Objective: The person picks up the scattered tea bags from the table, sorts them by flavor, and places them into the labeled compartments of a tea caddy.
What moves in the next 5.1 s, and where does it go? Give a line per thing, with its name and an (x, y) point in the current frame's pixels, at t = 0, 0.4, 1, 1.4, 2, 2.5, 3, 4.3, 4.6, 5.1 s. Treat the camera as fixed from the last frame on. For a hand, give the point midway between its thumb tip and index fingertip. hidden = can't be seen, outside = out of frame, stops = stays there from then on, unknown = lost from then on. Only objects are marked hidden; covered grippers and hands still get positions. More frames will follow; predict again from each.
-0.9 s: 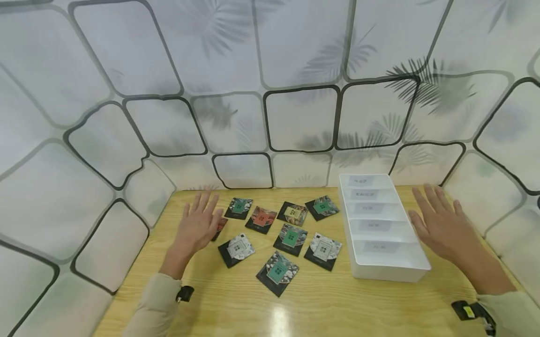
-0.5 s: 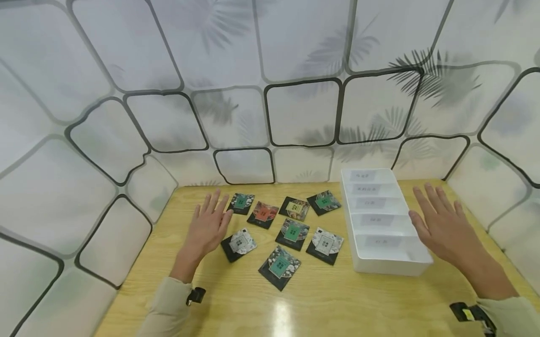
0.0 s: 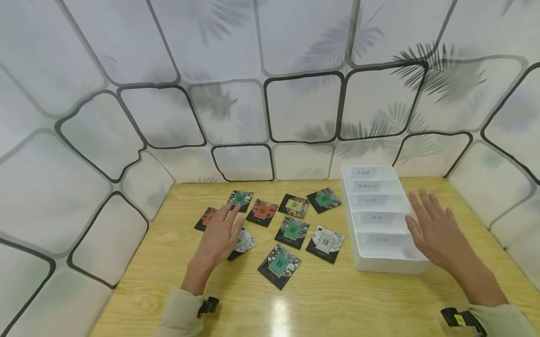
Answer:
teal and black tea bag packet: (279, 266) (279, 266) (279, 266) (279, 266) (281, 266) (282, 266) (278, 261) (279, 234) (289, 224) (296, 217)
left hand: (242, 212) (253, 224) (262, 237) (268, 242) (281, 256) (284, 262) (280, 259) (280, 226) (289, 218) (295, 210)
right hand: (409, 205) (398, 211) (397, 213) (399, 212) (399, 212) (400, 212) (399, 212) (398, 214) (399, 212) (398, 209)

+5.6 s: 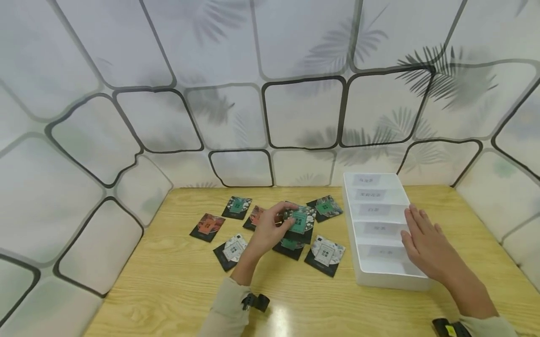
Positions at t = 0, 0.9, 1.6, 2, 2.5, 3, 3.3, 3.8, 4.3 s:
teal and black tea bag packet: (299, 223) (323, 201) (343, 189) (354, 182) (363, 181) (363, 189) (360, 196) stops
left hand: (297, 213) (321, 192) (340, 181) (351, 176) (358, 177) (358, 185) (356, 184) (348, 191) (336, 207)

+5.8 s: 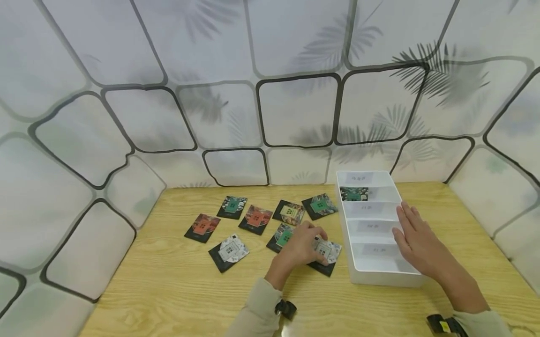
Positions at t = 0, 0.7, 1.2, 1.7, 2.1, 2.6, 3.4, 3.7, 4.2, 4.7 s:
white and black tea bag packet: (325, 255) (321, 248) (317, 236) (316, 232) (321, 227) (323, 221) (341, 217) (342, 214) (350, 202) (359, 194)
left hand: (327, 251) (325, 248) (320, 233) (315, 227) (321, 223) (323, 216) (337, 209) (339, 208) (345, 197) (354, 189)

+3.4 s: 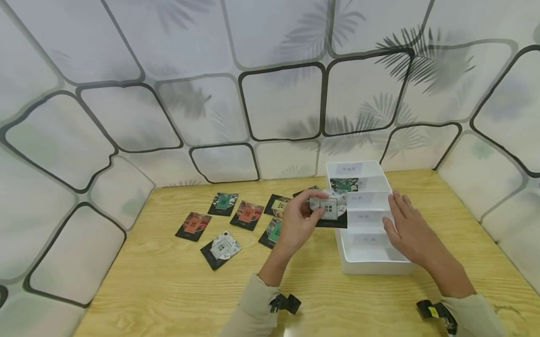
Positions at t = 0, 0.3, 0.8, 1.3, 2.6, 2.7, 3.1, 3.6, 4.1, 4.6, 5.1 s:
white and black tea bag packet: (329, 210) (331, 207) (338, 194) (346, 185) (354, 200) (354, 200) (353, 200) (349, 204) stops
left hand: (326, 202) (327, 201) (333, 190) (343, 181) (350, 197) (351, 198) (350, 198) (347, 196) (337, 201) (316, 202) (296, 200)

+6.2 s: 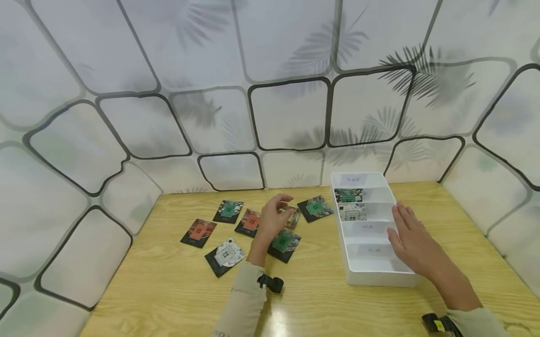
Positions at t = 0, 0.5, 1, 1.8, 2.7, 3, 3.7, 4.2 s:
green and black tea bag packet: (315, 208) (315, 208) (317, 204) (320, 204) (321, 207) (318, 203) (310, 194) (312, 189)
left hand: (294, 204) (298, 202) (311, 203) (318, 210) (315, 207) (311, 203) (307, 192) (311, 188)

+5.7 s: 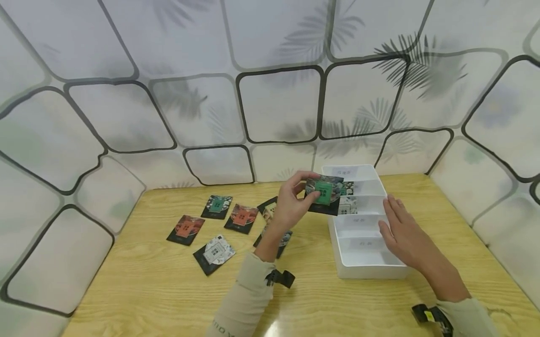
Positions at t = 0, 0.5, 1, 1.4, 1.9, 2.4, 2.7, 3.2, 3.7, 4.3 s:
green and black tea bag packet: (324, 194) (337, 199) (350, 207) (354, 209) (359, 214) (356, 221) (354, 226) stops
left hand: (320, 185) (332, 192) (344, 198) (347, 200) (354, 206) (349, 214) (349, 214) (343, 214) (318, 213) (290, 206)

